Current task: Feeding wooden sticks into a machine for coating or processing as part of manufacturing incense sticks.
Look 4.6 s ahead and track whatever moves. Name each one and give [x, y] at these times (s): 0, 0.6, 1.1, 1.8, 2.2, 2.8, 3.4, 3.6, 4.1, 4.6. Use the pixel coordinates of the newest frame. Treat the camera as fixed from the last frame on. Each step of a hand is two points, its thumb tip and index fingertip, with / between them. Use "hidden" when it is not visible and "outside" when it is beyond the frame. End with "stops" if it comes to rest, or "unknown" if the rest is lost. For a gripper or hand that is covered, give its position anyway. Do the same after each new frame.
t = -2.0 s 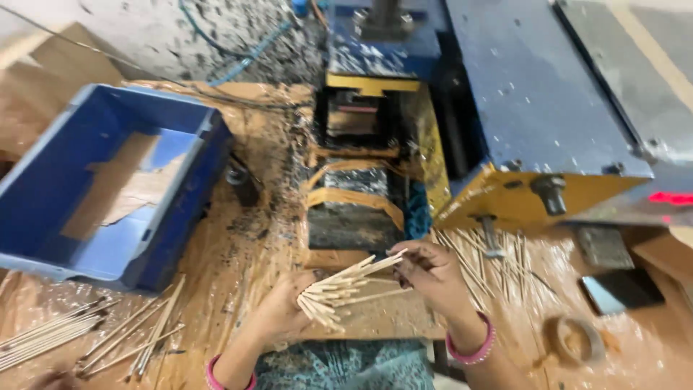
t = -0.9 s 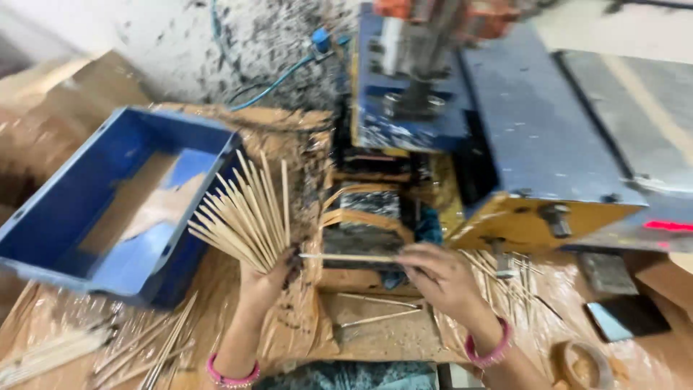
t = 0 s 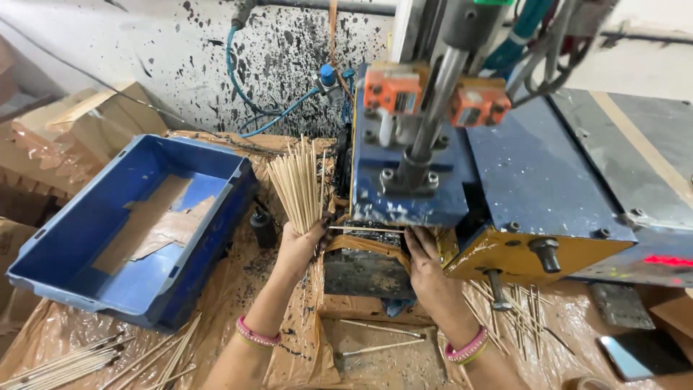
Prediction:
bundle of wooden sticks: [300, 191] [241, 263] [318, 263] [294, 193] [260, 284] [277, 194] [300, 213] [259, 260] [301, 279] [281, 190]
thin wooden stick: hidden hidden [381, 307] [360, 236] hidden hidden hidden hidden hidden hidden
thin wooden stick: hidden hidden hidden hidden hidden [350, 235] [374, 233] hidden hidden hidden
thin wooden stick: hidden hidden hidden hidden hidden hidden hidden hidden [364, 302] [353, 230]
left hand: [323, 225]/[330, 219] [274, 296]/[278, 295] [327, 298]/[331, 286] [315, 226]/[319, 225] [289, 311]/[293, 311] [305, 231]/[307, 226] [314, 248]/[312, 248] [286, 290]/[287, 280] [309, 313]/[316, 298] [310, 224]/[315, 219]
right hand: [416, 257]/[409, 232] [470, 318]/[467, 302] [434, 316]/[427, 307] [410, 253]/[404, 243] [494, 335]/[498, 317] [396, 248]/[383, 236] [398, 233]/[395, 230] unknown

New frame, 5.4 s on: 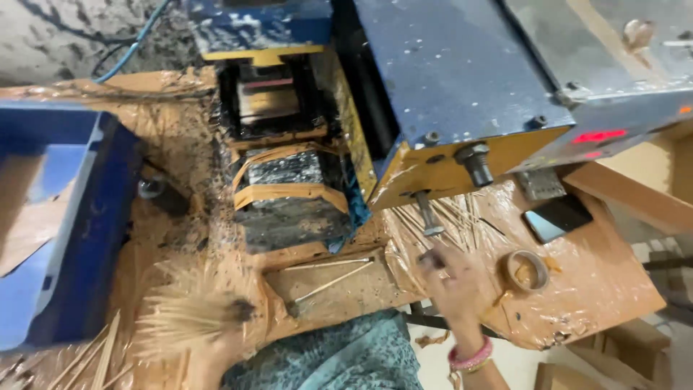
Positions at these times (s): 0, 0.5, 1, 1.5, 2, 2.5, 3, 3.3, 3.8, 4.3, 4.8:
bundle of wooden sticks: [189, 312] [185, 155] [189, 140] [191, 302] [176, 152] [201, 134] [203, 288] [300, 244] [190, 128] [225, 238] [299, 287]
thin wooden stick: hidden [286, 186] [285, 171] hidden hidden hidden hidden hidden hidden hidden hidden
thin wooden stick: hidden hidden hidden hidden [279, 189] [294, 170] hidden hidden hidden hidden hidden
thin wooden stick: hidden hidden hidden hidden hidden hidden hidden [347, 265] [284, 163] [385, 215] hidden
left hand: [256, 312]/[256, 307] [226, 192]/[227, 181] [229, 174]/[236, 174] [234, 304]/[237, 297] [222, 192]/[221, 178] [237, 169]/[243, 169] [245, 293]/[247, 286] [296, 282]/[305, 265] [234, 165]/[241, 157] [249, 257]/[250, 250] [289, 298]/[277, 283]
right hand: [428, 264]/[428, 250] [339, 194]/[323, 186] [348, 177]/[343, 171] [435, 275]/[436, 256] [338, 195]/[320, 185] [351, 182]/[340, 175] [461, 269]/[462, 258] [392, 257]/[380, 251] [346, 178]/[331, 164] [436, 240]/[432, 227] [364, 253]/[356, 237]

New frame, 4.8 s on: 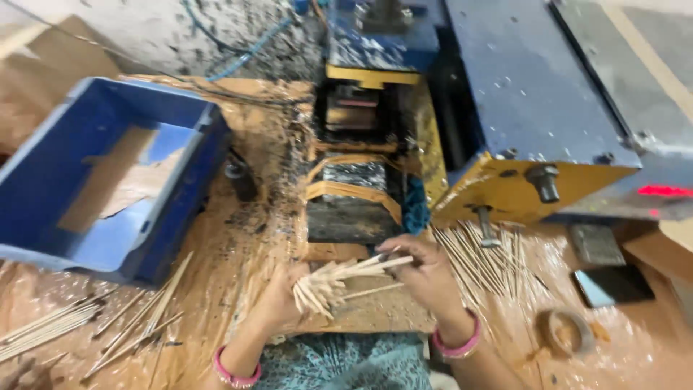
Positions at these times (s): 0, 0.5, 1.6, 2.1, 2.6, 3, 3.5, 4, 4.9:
bundle of wooden sticks: [325, 287] [275, 130] [283, 208] [259, 128] [239, 276] [336, 277] [261, 131] [257, 168] [247, 125]
thin wooden stick: [377, 266] [345, 175] hidden hidden hidden hidden hidden hidden hidden
thin wooden stick: hidden hidden [361, 231] [314, 168] hidden hidden hidden hidden hidden
thin wooden stick: hidden hidden hidden hidden hidden [373, 263] [338, 174] [355, 196] hidden
left hand: [314, 296]/[306, 279] [298, 163]/[302, 163] [299, 241]/[303, 226] [290, 164]/[296, 163] [257, 282]/[263, 268] [318, 294]/[322, 272] [292, 166]/[297, 162] [285, 202]/[289, 204] [279, 161]/[284, 153]
right hand: [395, 263]/[389, 246] [397, 193]/[383, 174] [409, 234]/[402, 224] [390, 191]/[381, 173] [463, 256]/[462, 246] [403, 271]/[394, 263] [389, 184]/[376, 173] [419, 217]/[410, 203] [381, 176]/[362, 164]

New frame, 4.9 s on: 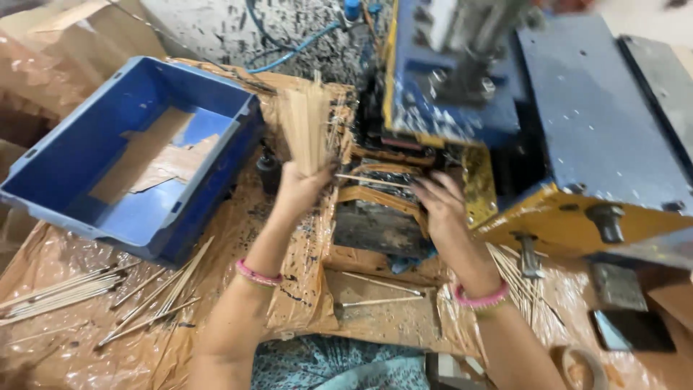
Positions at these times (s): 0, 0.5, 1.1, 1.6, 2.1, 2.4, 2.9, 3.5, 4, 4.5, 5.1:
bundle of wooden sticks: [306, 130] [311, 176] [358, 253] [327, 123] [295, 183] [326, 270] [318, 130] [310, 144] [357, 280] [321, 123] [316, 151]
thin wooden stick: [374, 181] [393, 196] hidden hidden hidden hidden hidden hidden hidden hidden hidden
thin wooden stick: hidden hidden [394, 266] [388, 177] [450, 232] hidden hidden hidden hidden hidden hidden
thin wooden stick: hidden hidden hidden hidden hidden hidden hidden hidden hidden [380, 178] [396, 197]
left hand: [331, 169]/[337, 162] [328, 207]/[329, 206] [335, 277]/[338, 268] [346, 165]/[351, 161] [314, 220]/[316, 220] [312, 291]/[320, 282] [336, 172]/[339, 168] [333, 181]/[337, 183] [340, 300]/[346, 292] [340, 166]/[341, 169] [334, 191]/[339, 196]
right hand: [430, 200]/[413, 185] [459, 229]/[448, 210] [438, 278]/[433, 267] [442, 205]/[429, 185] [487, 268]/[485, 253] [469, 316]/[465, 298] [435, 214]/[419, 193] [443, 208]/[433, 195] [474, 316]/[472, 292] [437, 201]/[420, 183] [458, 226]/[448, 212]

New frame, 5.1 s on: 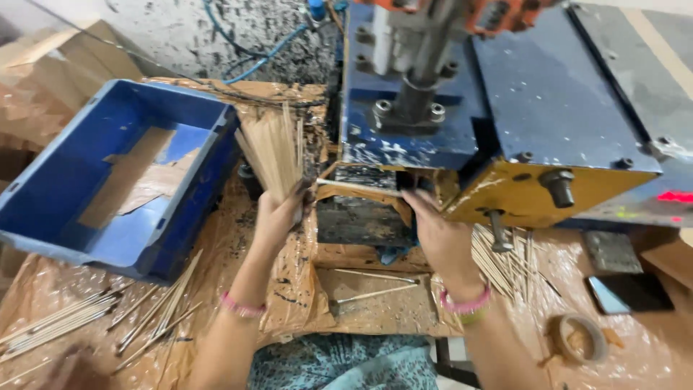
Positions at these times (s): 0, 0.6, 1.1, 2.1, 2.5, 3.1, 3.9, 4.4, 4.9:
bundle of wooden sticks: [274, 154] [345, 236] [274, 121] [345, 238] [281, 125] [284, 235] [279, 128] [276, 126] [342, 269]
thin wooden stick: hidden [376, 259] [345, 166] hidden hidden hidden hidden hidden hidden
thin wooden stick: hidden hidden hidden [386, 249] [343, 170] [391, 200] hidden hidden hidden
left hand: [300, 191]/[305, 195] [326, 263]/[330, 254] [303, 156]/[305, 160] [324, 265]/[330, 256] [303, 161]/[308, 156] [292, 246]/[294, 236] [301, 163]/[304, 163] [301, 162]/[309, 158] [313, 279]/[318, 276]
right hand: [424, 207]/[412, 195] [415, 260]/[408, 248] [397, 186]/[381, 167] [422, 253]/[415, 239] [395, 183]/[378, 168] [444, 220]/[436, 205] [401, 183]/[384, 169] [401, 176]/[398, 180] [444, 282]/[444, 264]

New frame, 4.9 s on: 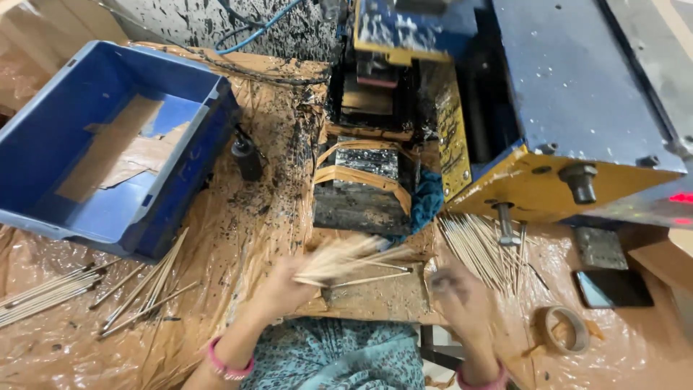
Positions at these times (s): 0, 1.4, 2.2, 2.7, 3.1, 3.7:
bundle of wooden sticks: [338, 260] [249, 231] [279, 100] [264, 147] [347, 259] [283, 97]
thin wooden stick: hidden hidden [341, 155] [371, 176] hidden hidden
thin wooden stick: hidden hidden hidden hidden [380, 249] [344, 151]
left hand: [307, 270]/[313, 267] [276, 254]/[282, 251] [297, 149]/[306, 140] [289, 179]/[294, 165] [316, 268]/[319, 265] [301, 140]/[304, 144]
right hand: [442, 276]/[443, 258] [484, 276]/[485, 261] [394, 179]/[378, 157] [428, 201]/[419, 188] [421, 264]/[415, 251] [395, 172]/[380, 153]

